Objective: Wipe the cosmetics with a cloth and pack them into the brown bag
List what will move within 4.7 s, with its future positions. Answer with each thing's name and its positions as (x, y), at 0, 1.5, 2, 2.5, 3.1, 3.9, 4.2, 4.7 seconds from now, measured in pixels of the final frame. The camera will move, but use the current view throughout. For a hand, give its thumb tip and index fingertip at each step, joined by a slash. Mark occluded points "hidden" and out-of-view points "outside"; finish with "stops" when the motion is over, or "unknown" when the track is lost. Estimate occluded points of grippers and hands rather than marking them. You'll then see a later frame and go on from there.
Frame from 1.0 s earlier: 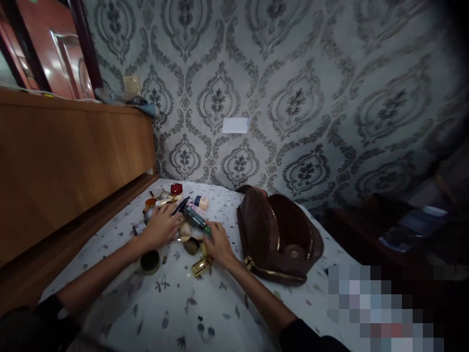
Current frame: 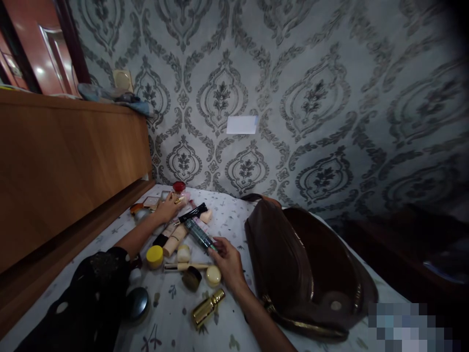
red jar with rose-gold lid: (179, 187) (210, 225) (225, 237) (220, 233) (221, 234) (233, 238) (229, 240) (232, 242)
gold bottle: (207, 308) (207, 308) (207, 308) (207, 308) (207, 308) (208, 309) (209, 268) (215, 284)
round cream container: (213, 276) (213, 276) (213, 276) (213, 276) (213, 276) (211, 271) (210, 265) (208, 257)
green bottle: (202, 236) (199, 226) (199, 226) (199, 226) (203, 235) (194, 219) stops
left hand: (177, 209)/(185, 206) (214, 216)/(214, 218) (183, 207)/(184, 203) (166, 190)/(165, 186) (204, 223)/(211, 211) (205, 338)/(221, 314) (198, 273)/(211, 265) (162, 221)/(158, 219)
right hand: (209, 248)/(211, 239) (211, 243)/(219, 225) (217, 236)/(221, 233) (215, 236)/(219, 232) (216, 236)/(220, 232) (224, 233)/(228, 232) (220, 236)/(223, 233) (219, 237)/(223, 234)

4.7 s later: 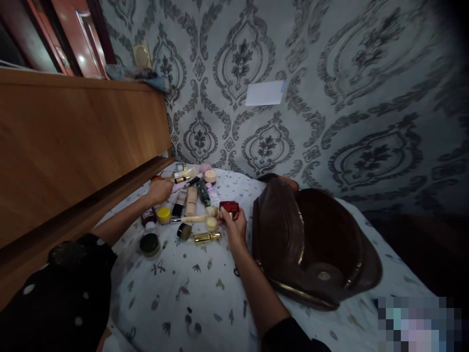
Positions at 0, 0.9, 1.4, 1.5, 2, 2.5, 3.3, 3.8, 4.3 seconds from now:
red jar with rose-gold lid: (229, 209) (230, 210) (229, 210) (230, 210) (231, 209) (231, 210) (211, 215) (196, 238) (200, 241)
white cloth: hidden hidden (175, 175) (177, 206) (199, 238) (208, 233) (193, 215) hidden hidden
gold bottle: (207, 237) (207, 237) (207, 237) (207, 237) (207, 237) (218, 222) (213, 221) stops
left hand: (175, 191)/(173, 189) (165, 197)/(169, 190) (169, 188)/(170, 186) (162, 216)/(167, 211) (190, 237)/(194, 238) (202, 236)/(209, 231) (193, 215)/(191, 215) unknown
right hand: (222, 207)/(228, 206) (222, 207)/(228, 207) (222, 207)/(228, 207) (222, 207)/(228, 207) (223, 206)/(230, 207) (222, 209)/(232, 206) (200, 221)/(214, 208) (186, 252)/(199, 228) (189, 254)/(197, 227)

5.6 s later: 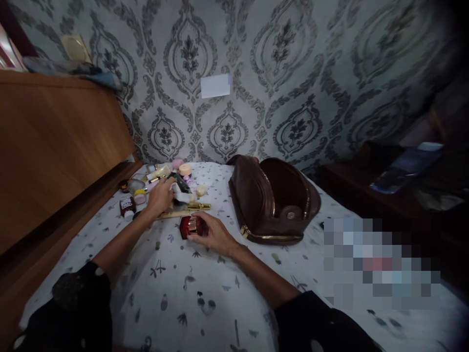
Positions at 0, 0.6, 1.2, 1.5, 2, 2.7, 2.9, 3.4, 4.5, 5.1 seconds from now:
white cloth: (178, 193) (185, 220) (180, 220) (176, 221) (178, 220) (176, 225) (174, 224) (177, 225) (177, 225) (184, 229)
left hand: (170, 191)/(177, 184) (185, 228)/(195, 212) (183, 219)/(190, 215) (181, 217)/(186, 212) (179, 222)/(185, 218) (179, 225)/(185, 221) (176, 223)/(181, 219) (178, 228)/(184, 222) (179, 227)/(185, 221) (181, 234)/(190, 229)
right hand: (188, 237)/(190, 216) (189, 231)/(194, 212) (189, 237)/(191, 213) (189, 236)/(189, 213) (189, 238)/(188, 211) (189, 235)/(190, 210) (189, 236)/(188, 211) (191, 228)/(194, 213) (193, 226)/(195, 210) (194, 219)/(193, 217)

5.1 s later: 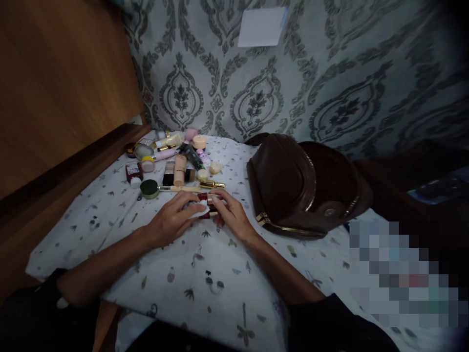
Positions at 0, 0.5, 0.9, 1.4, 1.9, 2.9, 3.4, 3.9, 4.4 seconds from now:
left hand: (195, 212)/(207, 208) (194, 208)/(203, 202) (195, 211)/(206, 206) (195, 209)/(206, 203) (195, 211)/(207, 206) (196, 211)/(206, 204) (196, 208)/(205, 202) (201, 217)/(213, 213) (204, 224)/(213, 221)
right hand: (210, 198)/(207, 195) (209, 200)/(205, 198) (209, 200)/(205, 197) (208, 201)/(207, 193) (207, 203)/(207, 189) (204, 205)/(200, 198) (210, 195)/(204, 199) (219, 190)/(212, 199) (215, 193)/(215, 208)

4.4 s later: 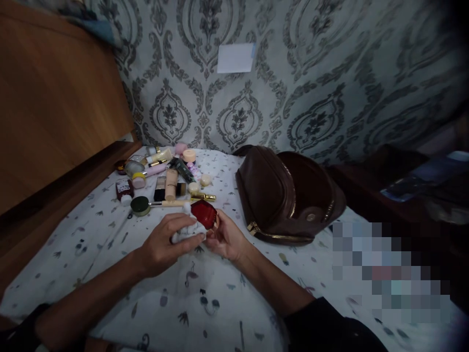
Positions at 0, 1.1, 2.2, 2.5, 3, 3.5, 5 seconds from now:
red jar with rose-gold lid: (204, 215) (199, 226) (193, 218) (191, 218) (190, 227) (188, 229) (196, 220)
white cloth: (191, 227) (191, 225) (173, 225) (171, 221) (173, 220) (170, 221) (191, 236)
left hand: (194, 239)/(202, 236) (182, 229)/(200, 219) (181, 216)/(178, 217) (179, 209)/(176, 209) (179, 215)/(184, 212) (180, 215)/(182, 212) (188, 241)/(198, 238)
right hand: (205, 206)/(205, 222) (201, 209)/(194, 223) (198, 215)/(197, 202) (195, 223)/(199, 202) (186, 238)/(189, 206) (183, 247)/(185, 217) (196, 230)/(198, 195)

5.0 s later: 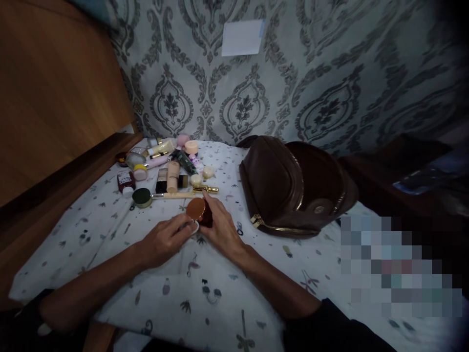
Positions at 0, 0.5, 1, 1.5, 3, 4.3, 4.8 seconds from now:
red jar with rose-gold lid: (199, 212) (194, 214) (192, 220) (199, 212) (198, 214) hidden hidden
white cloth: (193, 228) (185, 232) (174, 219) (178, 212) (178, 218) (180, 219) (185, 217)
left hand: (191, 232)/(200, 229) (192, 221)/(197, 219) (178, 201)/(180, 203) (182, 210)/(187, 208) stops
right hand: (199, 222)/(200, 186) (198, 225)/(190, 196) (188, 233)/(192, 192) (190, 223)/(194, 196) (187, 228)/(196, 201) (291, 143)/(304, 141) unknown

